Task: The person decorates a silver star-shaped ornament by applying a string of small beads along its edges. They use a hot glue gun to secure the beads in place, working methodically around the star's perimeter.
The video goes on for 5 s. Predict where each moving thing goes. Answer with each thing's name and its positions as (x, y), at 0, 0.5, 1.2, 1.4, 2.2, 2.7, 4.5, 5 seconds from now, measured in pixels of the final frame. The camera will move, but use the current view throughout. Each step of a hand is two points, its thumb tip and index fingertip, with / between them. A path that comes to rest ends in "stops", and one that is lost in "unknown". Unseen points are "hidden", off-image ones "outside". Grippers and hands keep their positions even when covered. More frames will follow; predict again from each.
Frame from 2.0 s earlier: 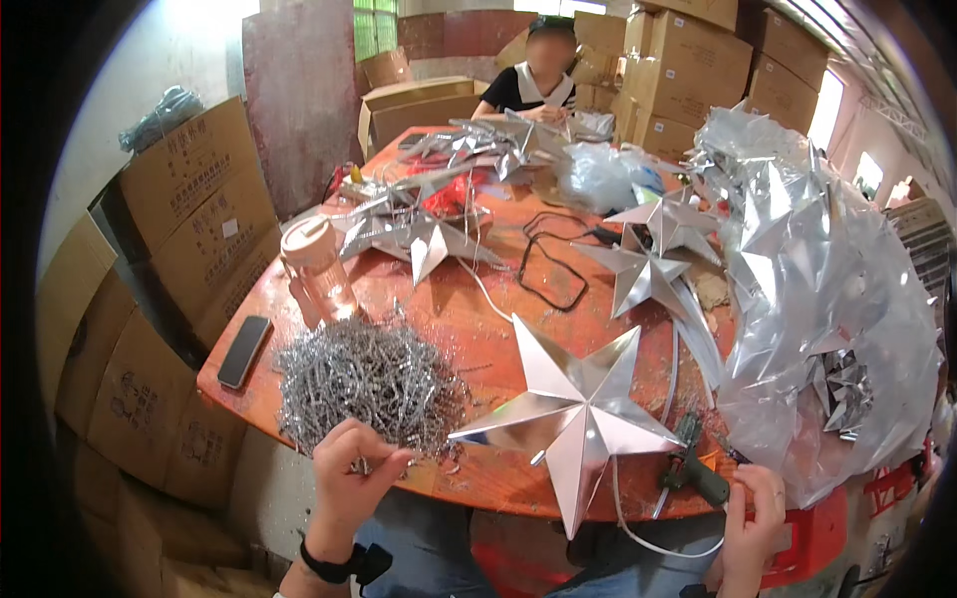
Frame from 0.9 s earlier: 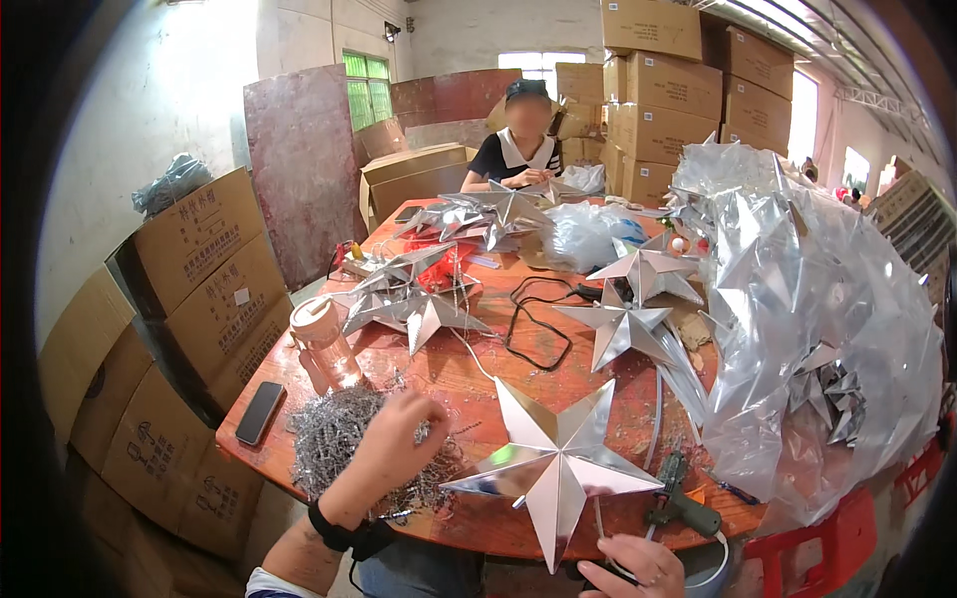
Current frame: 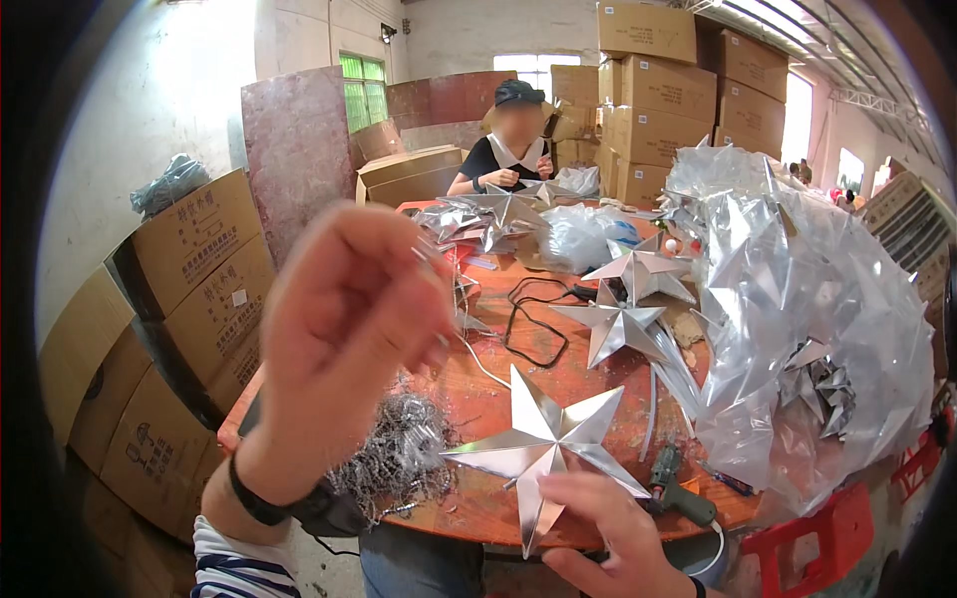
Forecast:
silver bead string: (446, 321) (471, 365) (351, 387) (482, 500) (611, 490) (626, 460) (607, 472) (602, 479)
left hand: (425, 287)/(419, 252) (448, 298)/(452, 298) (309, 286)/(338, 270) (398, 408)/(428, 368) (539, 487)/(547, 476) (568, 448)/(555, 445) (544, 442)/(538, 427) (539, 440)/(530, 430)
right hand: (553, 542)/(558, 498) (484, 434)/(454, 460) (362, 478)/(406, 366) (434, 531)/(442, 452) (672, 498)/(660, 500) (682, 469)/(677, 487) (664, 490)/(669, 495) (655, 503)/(664, 505)

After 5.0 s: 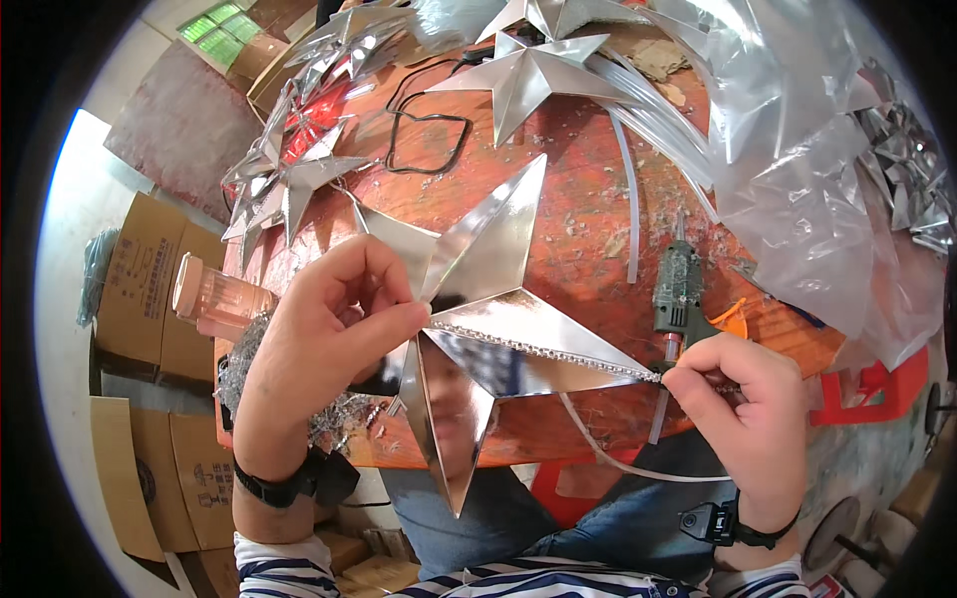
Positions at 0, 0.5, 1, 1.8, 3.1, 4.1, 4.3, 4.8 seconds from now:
silver star ornament: (429, 323) (428, 321) (451, 320) (455, 312) (458, 307) (429, 320) stops
silver bead string: (553, 354) (547, 353) (559, 349) (556, 339) (561, 334) (578, 341) (560, 331) (560, 331)
left hand: (421, 313)/(397, 303) (422, 313)/(396, 306) (439, 319)/(419, 309) (450, 312)/(435, 311) (448, 307)/(453, 286) (211, 280)/(205, 248) (206, 327)/(194, 313) (299, 346)/(268, 309)
right hand: (672, 376)/(688, 377) (669, 377)/(678, 373) (674, 375)/(676, 372) (666, 367)/(664, 371) (667, 366)/(666, 363) (724, 396)/(718, 366) (728, 407)/(745, 326) (725, 374)/(733, 312)

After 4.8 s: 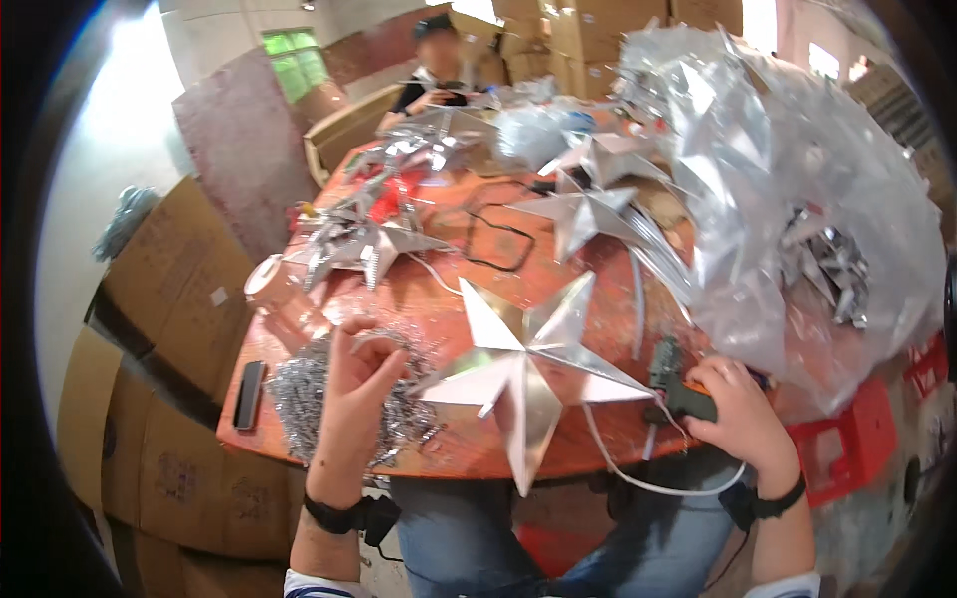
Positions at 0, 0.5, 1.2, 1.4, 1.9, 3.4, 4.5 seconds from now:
dark green hot glue gun: (673, 386) (861, 411) (596, 360) (598, 361) (600, 402) (594, 487) (694, 471)
left hand: (401, 358)/(380, 322) (371, 377)/(367, 363) (400, 404)/(382, 388) (394, 405)/(379, 391) (397, 402)/(377, 389) (389, 388)/(383, 377) (411, 399)/(414, 393)
right hand: (696, 423)/(702, 379) (832, 404)/(854, 374) (632, 447)/(639, 383) (627, 459)/(642, 384) (630, 433)/(652, 413) (640, 521)/(648, 487) (710, 533)/(722, 469)

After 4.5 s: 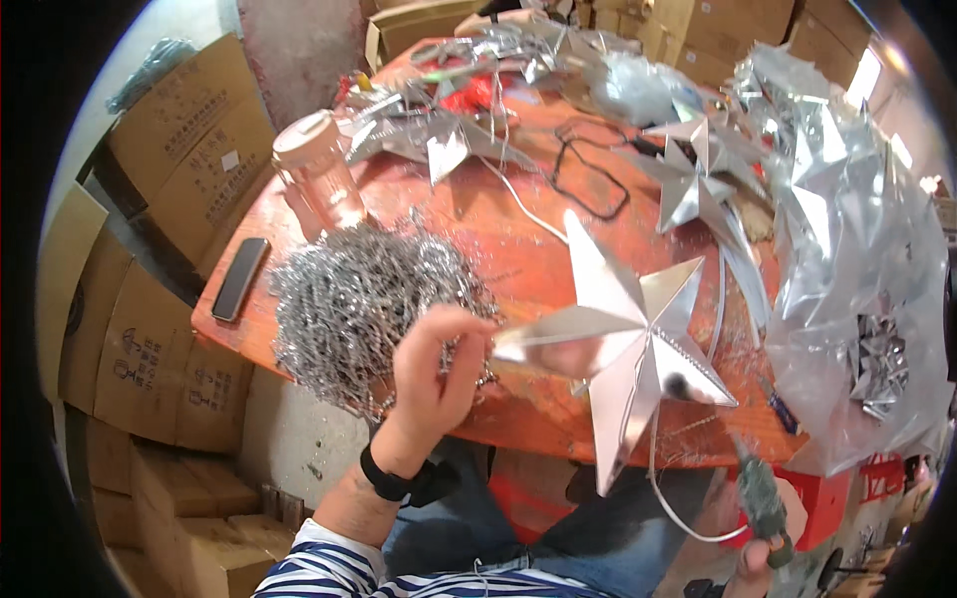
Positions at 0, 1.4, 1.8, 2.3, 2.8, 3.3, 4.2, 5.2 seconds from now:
silver bead string: hidden hidden hidden (390, 391) (359, 217) (335, 22) (566, 554) (712, 506)
dark green hot glue gun: (763, 501) (734, 414) (725, 426) stops
left hand: (474, 341)/(482, 335) (358, 437)/(356, 419) (381, 434)/(358, 402) (378, 413)/(381, 403) (362, 197)/(364, 183) outside (568, 566)/(647, 553) (525, 453)/(527, 451)
right hand: (739, 558)/(749, 497) (747, 450)/(754, 407) (744, 457)/(745, 418) (742, 451)/(744, 418) (745, 456)/(744, 416) (742, 455)/(742, 416) (589, 564)/(596, 536) (851, 508)/(809, 531)

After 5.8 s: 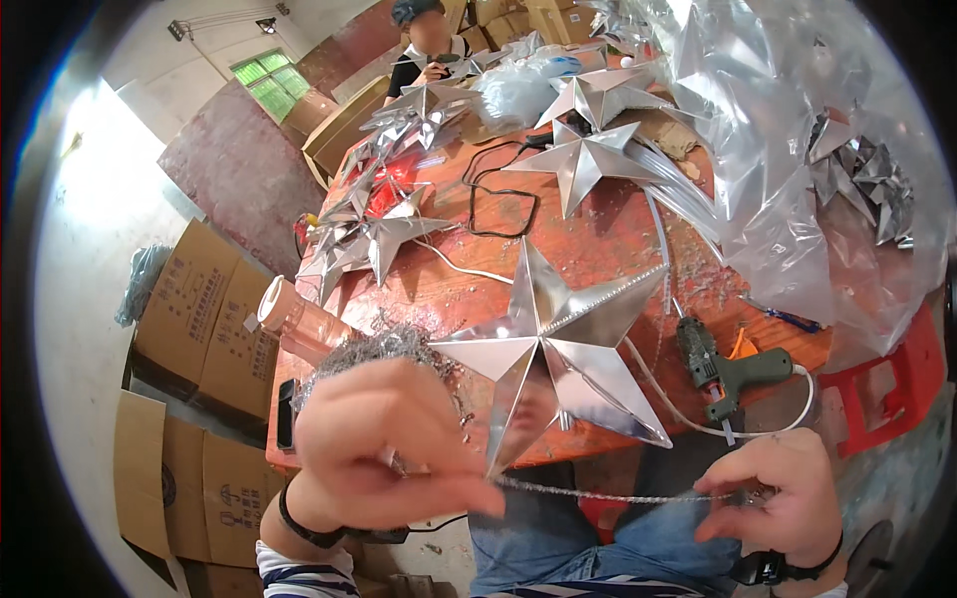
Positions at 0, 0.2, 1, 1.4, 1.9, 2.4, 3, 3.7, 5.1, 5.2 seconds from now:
silver bead string: (621, 498) (610, 434) (609, 404) (603, 401) (595, 403) (591, 401) (600, 400) stops
left hand: (497, 497)/(467, 463) (499, 397)/(483, 381) (541, 347)/(522, 341) (533, 344)/(528, 331) (531, 350)/(527, 340) (527, 347)/(521, 330) stops
right hand: (690, 527)/(719, 490) (696, 482)/(716, 471) (666, 477)/(694, 473) (677, 474)/(669, 444) (680, 491)/(651, 459) (676, 491)/(649, 463) (681, 485)/(664, 465) (678, 490)/(665, 475) (692, 471)/(673, 472) (693, 471)/(674, 473)

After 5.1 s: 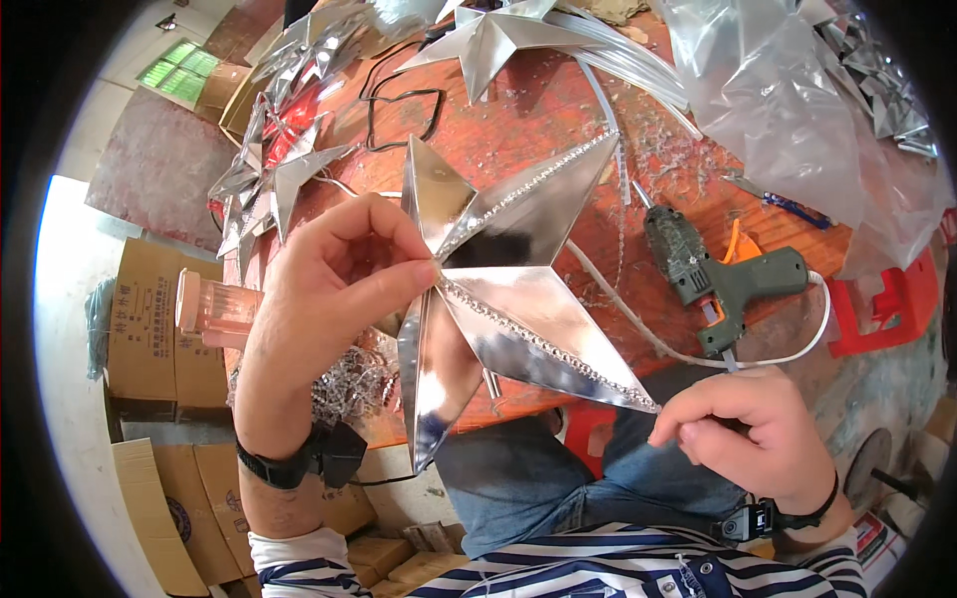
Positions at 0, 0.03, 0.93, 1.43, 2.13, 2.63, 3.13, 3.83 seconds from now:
silver star ornament: (438, 271) (438, 269) (456, 266) (479, 253) (447, 256) (436, 244) (436, 232) (436, 225)
silver bead string: (550, 348) (551, 348) (560, 341) (577, 321) (528, 315) (523, 297) (538, 294) hidden
left hand: (430, 276)/(411, 261) (429, 275)/(413, 260) (433, 277)/(419, 263) (446, 264)/(437, 260) (431, 259)/(425, 260) (382, 226)/(403, 229) (429, 319)/(424, 261) (258, 345)/(260, 334)
right hand: (690, 430)/(664, 433) (691, 430)/(666, 433) (688, 430)/(666, 432) (679, 420)/(659, 414) (640, 406)/(621, 396) (627, 405)/(608, 386) (685, 434)/(658, 411) (761, 432)/(746, 411)

